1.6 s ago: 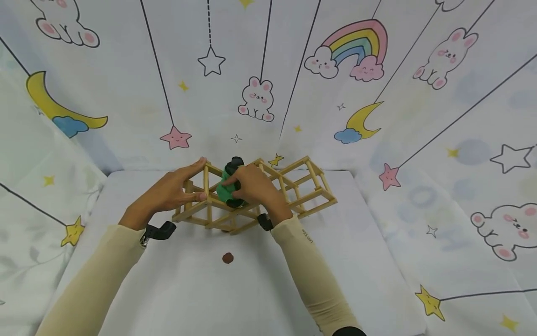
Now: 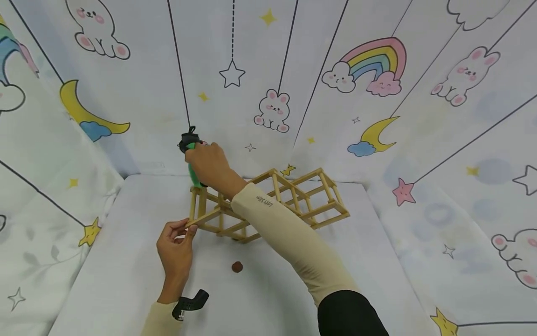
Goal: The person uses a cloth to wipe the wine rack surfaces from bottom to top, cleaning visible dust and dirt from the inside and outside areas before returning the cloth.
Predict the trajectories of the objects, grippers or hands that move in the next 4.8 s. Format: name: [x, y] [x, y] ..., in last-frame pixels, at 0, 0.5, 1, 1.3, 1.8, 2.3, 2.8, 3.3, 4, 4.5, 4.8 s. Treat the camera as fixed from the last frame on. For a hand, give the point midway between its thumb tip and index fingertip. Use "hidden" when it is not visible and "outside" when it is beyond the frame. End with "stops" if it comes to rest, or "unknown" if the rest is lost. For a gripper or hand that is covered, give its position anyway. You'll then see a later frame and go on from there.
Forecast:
green and black cloth: [192, 157] [206, 145] [213, 174] [212, 186] [197, 185] [196, 202] [198, 184] [191, 191] [192, 169] [247, 160] [260, 163]
left hand: [193, 222] [192, 222] [193, 222] [193, 223] [191, 224] [191, 226] [192, 225] [192, 225] [192, 224] [202, 216] [205, 217]
right hand: [190, 165] [200, 156] [209, 172] [207, 180] [192, 186] [191, 206] [194, 191] [188, 197] [189, 176] [241, 158] [255, 161]

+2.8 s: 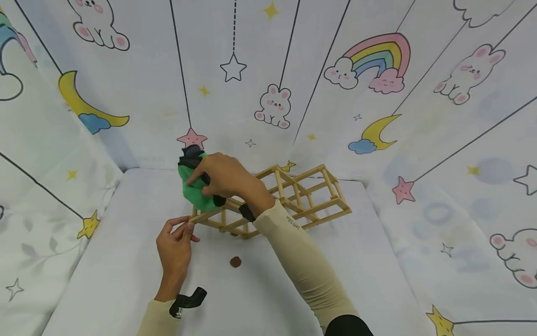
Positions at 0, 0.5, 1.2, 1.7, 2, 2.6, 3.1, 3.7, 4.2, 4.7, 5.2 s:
green and black cloth: [197, 179] [190, 186] [192, 164] [247, 156] [260, 159] [332, 183] [330, 192] [327, 198] [324, 201] [311, 203] [343, 187]
wooden lattice wine rack: [269, 201] [269, 200] [269, 200] [269, 199] [270, 200] [269, 199] [266, 199] [262, 201] [257, 203] [244, 202] [243, 203]
left hand: [191, 220] [191, 221] [191, 219] [201, 212] [204, 213] [226, 201] [221, 197] [217, 197] [209, 200] [192, 197] [244, 203]
right hand: [193, 187] [188, 192] [188, 171] [241, 154] [256, 157] [332, 174] [332, 184] [330, 189] [327, 192] [317, 195] [344, 185]

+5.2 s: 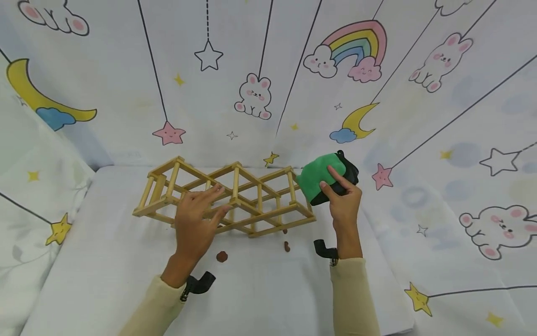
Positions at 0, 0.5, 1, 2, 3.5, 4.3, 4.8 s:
green and black cloth: [326, 177] [307, 185] [307, 190] [314, 176] [267, 170] [266, 173] [279, 149]
left hand: [227, 199] [241, 197] stops
right hand: [327, 175] [305, 187] [305, 185] [309, 172] [268, 171] [269, 175] [279, 157]

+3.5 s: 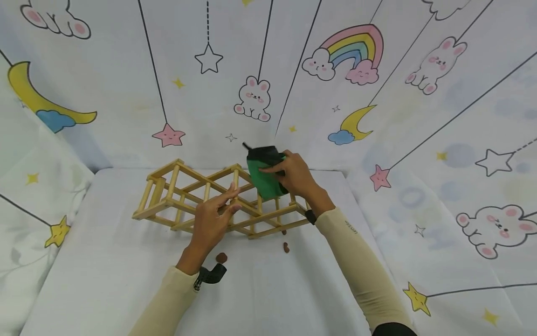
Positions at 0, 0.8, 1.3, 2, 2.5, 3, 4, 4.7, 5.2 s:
green and black cloth: [267, 171] [265, 174] [278, 151] [301, 185] [299, 189] [280, 202] [281, 207] stops
right hand: [268, 172] [269, 177] [279, 158] [304, 186] [300, 193] [278, 202] [275, 202] [270, 199] [276, 203]

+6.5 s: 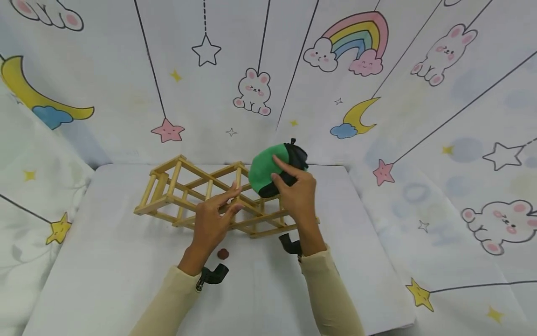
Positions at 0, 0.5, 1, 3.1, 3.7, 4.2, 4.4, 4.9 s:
green and black cloth: [275, 169] [252, 191] [255, 187] [256, 183] [253, 157] [219, 169] [218, 173] [215, 165]
left hand: [244, 198] [245, 199] [246, 200] [248, 201] [188, 201] [176, 201] stops
right hand: [274, 166] [246, 191] [251, 182] [256, 175] [250, 154] [214, 171] [216, 176] [216, 170]

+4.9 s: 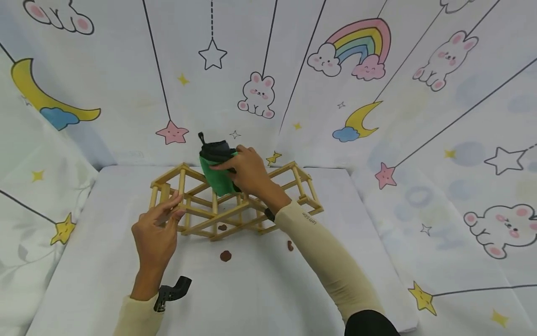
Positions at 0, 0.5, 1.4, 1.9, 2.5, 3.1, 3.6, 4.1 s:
green and black cloth: [219, 167] [221, 161] [219, 161] [221, 161] [224, 157] [276, 160] [260, 173] [245, 196]
right hand: [220, 172] [219, 167] [219, 168] [219, 168] [225, 160] [271, 159] [256, 178] [243, 200]

